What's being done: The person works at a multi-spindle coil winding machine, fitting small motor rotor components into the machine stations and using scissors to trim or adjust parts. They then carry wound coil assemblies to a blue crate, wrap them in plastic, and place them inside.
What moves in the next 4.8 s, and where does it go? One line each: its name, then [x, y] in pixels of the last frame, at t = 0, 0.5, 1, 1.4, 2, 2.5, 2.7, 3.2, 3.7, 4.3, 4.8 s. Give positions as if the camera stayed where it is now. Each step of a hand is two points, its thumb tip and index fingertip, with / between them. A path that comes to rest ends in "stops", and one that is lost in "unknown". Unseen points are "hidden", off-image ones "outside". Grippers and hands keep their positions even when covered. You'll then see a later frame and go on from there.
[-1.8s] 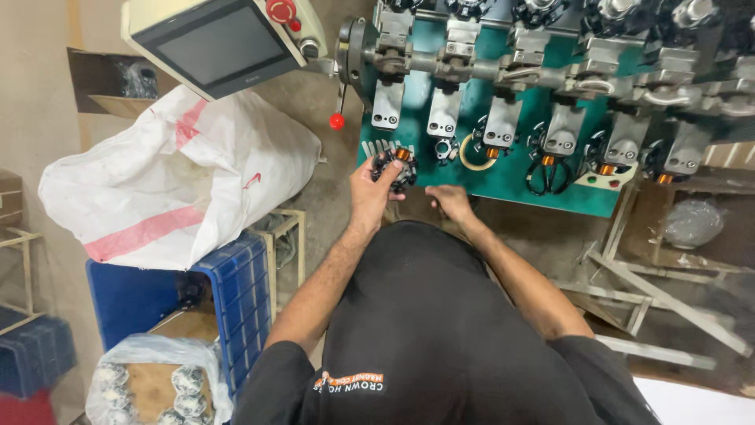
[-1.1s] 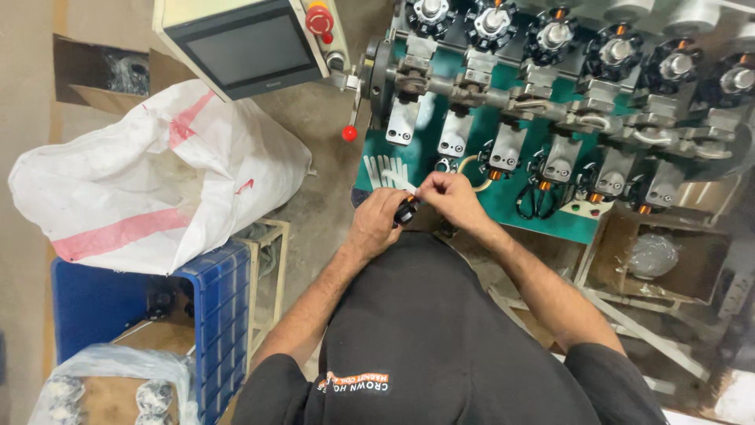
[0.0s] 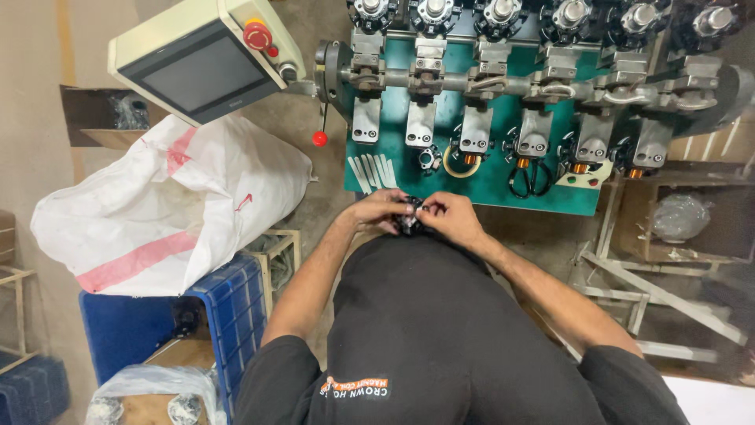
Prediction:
black stator with copper coil: [408, 217] [429, 158] stops
black stator with copper coil: [470, 149] [470, 149] [472, 151] [449, 176] [421, 193] [408, 183] [390, 181] [347, 211] [359, 205] [408, 210] [416, 192]
white tape strip: [390, 174] [390, 174] [390, 174] [390, 174] [390, 174] [392, 175] [393, 176] [394, 178] [390, 193] [425, 199] hidden
left hand: [412, 207]/[420, 196] [430, 144]/[437, 146] [459, 106]/[473, 107] [448, 177]/[447, 155] [421, 175]/[417, 163] [414, 169]/[412, 163] [394, 172]/[393, 167] [360, 204]/[360, 202] [382, 200]/[373, 179] [413, 210]/[408, 166] [428, 189]/[423, 176]
right hand: [419, 213]/[425, 205] [466, 158]/[453, 160] [498, 126]/[465, 137] [454, 154]/[450, 155] [437, 171]/[432, 163] [419, 197]/[417, 189] [420, 191]/[422, 193] [400, 187]/[403, 195] [413, 198]/[421, 203] [438, 213]/[436, 186] [431, 194]/[431, 192]

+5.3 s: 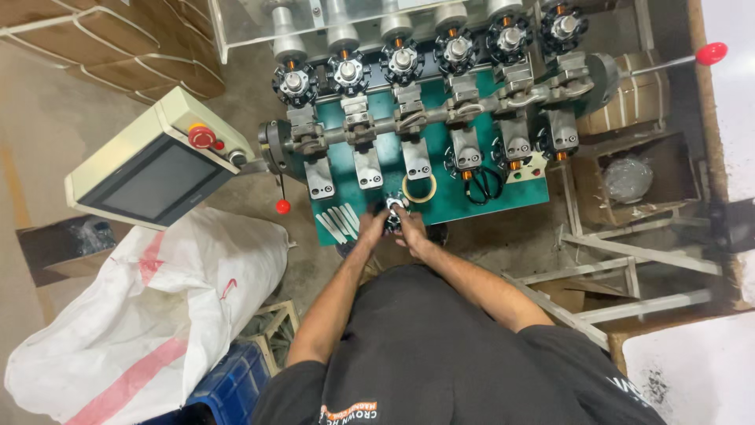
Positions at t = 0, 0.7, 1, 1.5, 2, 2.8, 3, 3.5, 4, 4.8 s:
black stator with copper coil: [395, 214] [594, 342] [680, 397] outside hidden hidden hidden hidden hidden hidden
black stator with copper coil: [395, 209] [585, 335] [673, 394] outside hidden hidden hidden hidden hidden hidden
black stator with copper coil: [464, 163] [464, 163] [464, 163] [464, 163] [464, 163] [447, 217] [399, 213] [405, 243] [375, 218] [404, 230]
black stator with copper coil: [394, 220] [582, 342] [669, 399] outside hidden hidden hidden hidden hidden hidden
left hand: [392, 205]/[389, 203] outside outside outside [429, 175]/[420, 173] [449, 222]/[452, 197] [405, 204]/[393, 194] [395, 216]/[406, 220] [359, 199]/[369, 197] [387, 206]/[402, 210]
right hand: [394, 204]/[401, 209] [626, 285]/[605, 278] [696, 397]/[677, 387] [696, 361]/[684, 356] [477, 195]/[470, 194] [434, 186]/[446, 201] [419, 195]/[419, 197] [399, 203]/[392, 196] [442, 208]/[435, 203] [410, 205]/[403, 200]

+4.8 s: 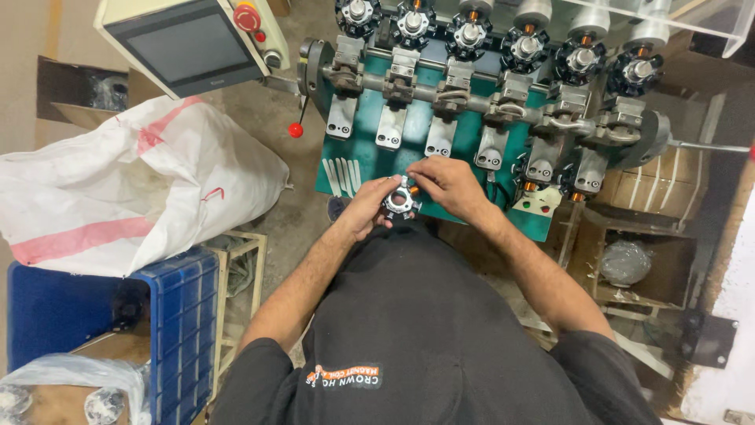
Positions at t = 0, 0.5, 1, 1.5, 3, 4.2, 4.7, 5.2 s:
black stator with copper coil: [401, 198] [384, 183] [388, 170] [309, 185] [336, 182] [368, 218] [373, 226] [377, 218]
white tape strip: [357, 175] [357, 175] [357, 175] [357, 175] [370, 184] [394, 208] [405, 201] [404, 206]
white tape strip: hidden hidden hidden [354, 182] hidden [392, 214] stops
left hand: [395, 175]/[407, 186] [380, 162]/[393, 169] [396, 171]/[392, 156] [316, 186]/[319, 183] [358, 192]/[349, 171] [362, 230]/[377, 211] [373, 235]/[390, 208] [368, 234]/[390, 196]
right hand: [418, 182]/[414, 175] [422, 188]/[413, 179] [398, 194]/[394, 187] [365, 198]/[364, 206] [391, 200]/[393, 209] [403, 211]/[402, 221] [407, 206]/[404, 215] [406, 216]/[404, 225]

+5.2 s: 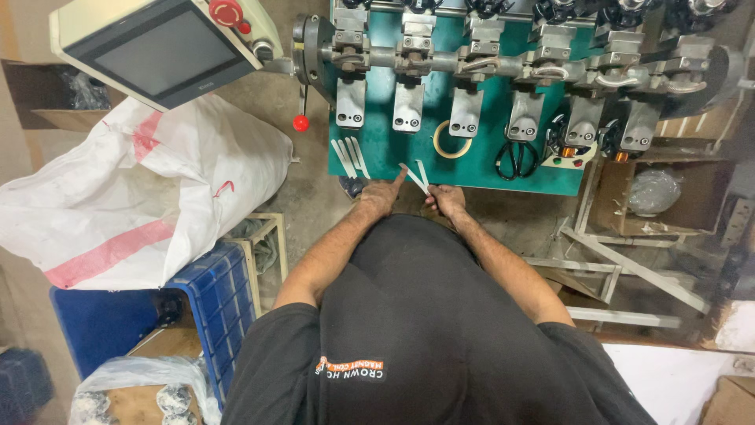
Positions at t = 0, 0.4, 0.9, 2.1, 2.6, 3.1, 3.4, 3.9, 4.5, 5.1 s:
black stator with copper coil: [400, 198] [404, 193] [412, 186] [430, 182] [398, 161] [403, 139] stops
black stator with copper coil: [569, 139] [569, 139] [569, 139] [569, 139] [569, 139] [564, 147] [558, 148] [484, 176] [429, 162] [428, 154]
white tape strip: [422, 174] [428, 181] [414, 155] [426, 174] hidden hidden hidden hidden hidden hidden
left hand: [388, 207]/[406, 164] [388, 194]/[402, 157] [405, 193]/[414, 168] [427, 191]/[434, 134] [405, 149]/[402, 143] [543, 114]/[547, 123] [538, 101]/[537, 95] [471, 178]/[479, 159] [424, 153]/[413, 137] [423, 147]/[424, 146]
right hand: [426, 183]/[425, 194] [435, 191]/[436, 202] [433, 164]/[436, 176] [446, 187]/[446, 165] [457, 170]/[449, 173] [586, 128]/[548, 139] [572, 123]/[540, 132] [486, 148]/[471, 157] [451, 158]/[448, 150] [450, 185]/[449, 180]

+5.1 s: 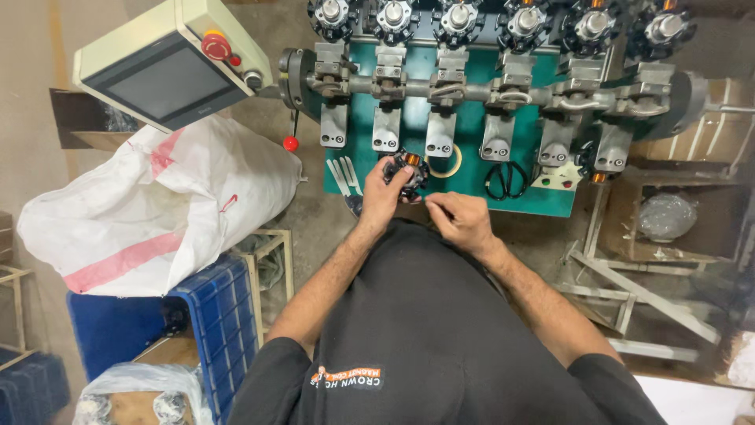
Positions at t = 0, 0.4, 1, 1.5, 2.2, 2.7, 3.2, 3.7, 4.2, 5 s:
black stator with copper coil: [406, 175] [369, 196] [369, 192] [396, 189] [396, 183] [396, 159] stops
black stator with copper coil: [599, 164] [599, 164] [599, 164] [599, 164] [599, 164] [599, 164] [598, 171] [559, 183] [453, 191] [397, 178]
white tape strip: hidden [405, 197] [393, 184] [407, 174] hidden hidden hidden hidden hidden hidden
left hand: [407, 168]/[409, 167] [376, 189]/[376, 189] [384, 193]/[376, 173] [399, 187]/[403, 163] [387, 166]/[391, 166] [386, 178]/[390, 180] [580, 134]/[580, 134] [573, 157]/[564, 127] [455, 176]/[453, 169] [388, 150]/[410, 157]
right hand: [433, 205]/[432, 200] [420, 203]/[420, 213] [409, 195]/[417, 203] [426, 174]/[432, 168] [404, 183]/[412, 175] [471, 197]/[467, 193] [631, 152]/[594, 158] [560, 158]/[550, 172] [480, 187]/[478, 185] [434, 172]/[424, 162]

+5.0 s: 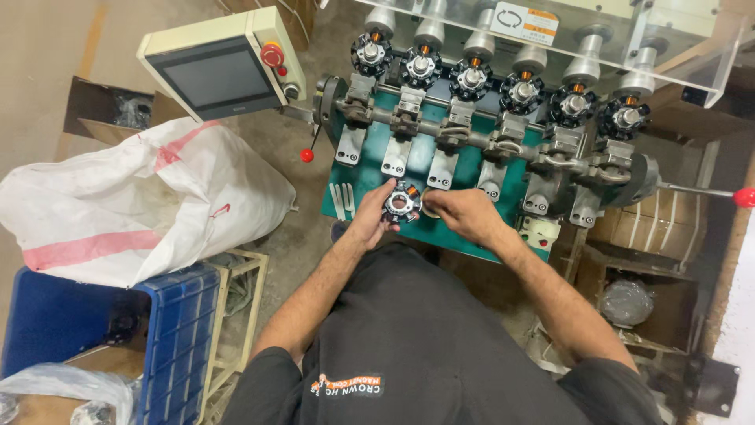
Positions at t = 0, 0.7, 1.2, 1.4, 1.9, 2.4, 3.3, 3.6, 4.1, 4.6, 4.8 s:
black stator with copper coil: [401, 202] [369, 191] [308, 215] [319, 215] [349, 191] [387, 203] [389, 213] [386, 235] [384, 239] [401, 197] [401, 197]
white tape strip: [350, 199] [352, 202] [354, 204] [350, 205] [379, 216] [410, 206] [409, 231] [405, 240] [401, 252] hidden hidden
left hand: [394, 181]/[412, 192] [378, 194]/[376, 184] [323, 220]/[321, 214] [337, 236]/[331, 206] [365, 197]/[360, 181] [396, 213]/[395, 188] [402, 239]/[422, 198] [393, 241]/[413, 229] [392, 253]/[401, 241] [403, 194]/[401, 181] [401, 193]/[398, 185]
right hand: [431, 208]/[424, 199] [391, 231]/[396, 235] [356, 213]/[353, 219] [362, 209]/[359, 214] [412, 214]/[414, 223] [425, 221]/[431, 230] [411, 241]/[411, 226] [404, 260]/[403, 247] [403, 262]/[407, 249] [396, 205]/[416, 198] [393, 192]/[395, 202]

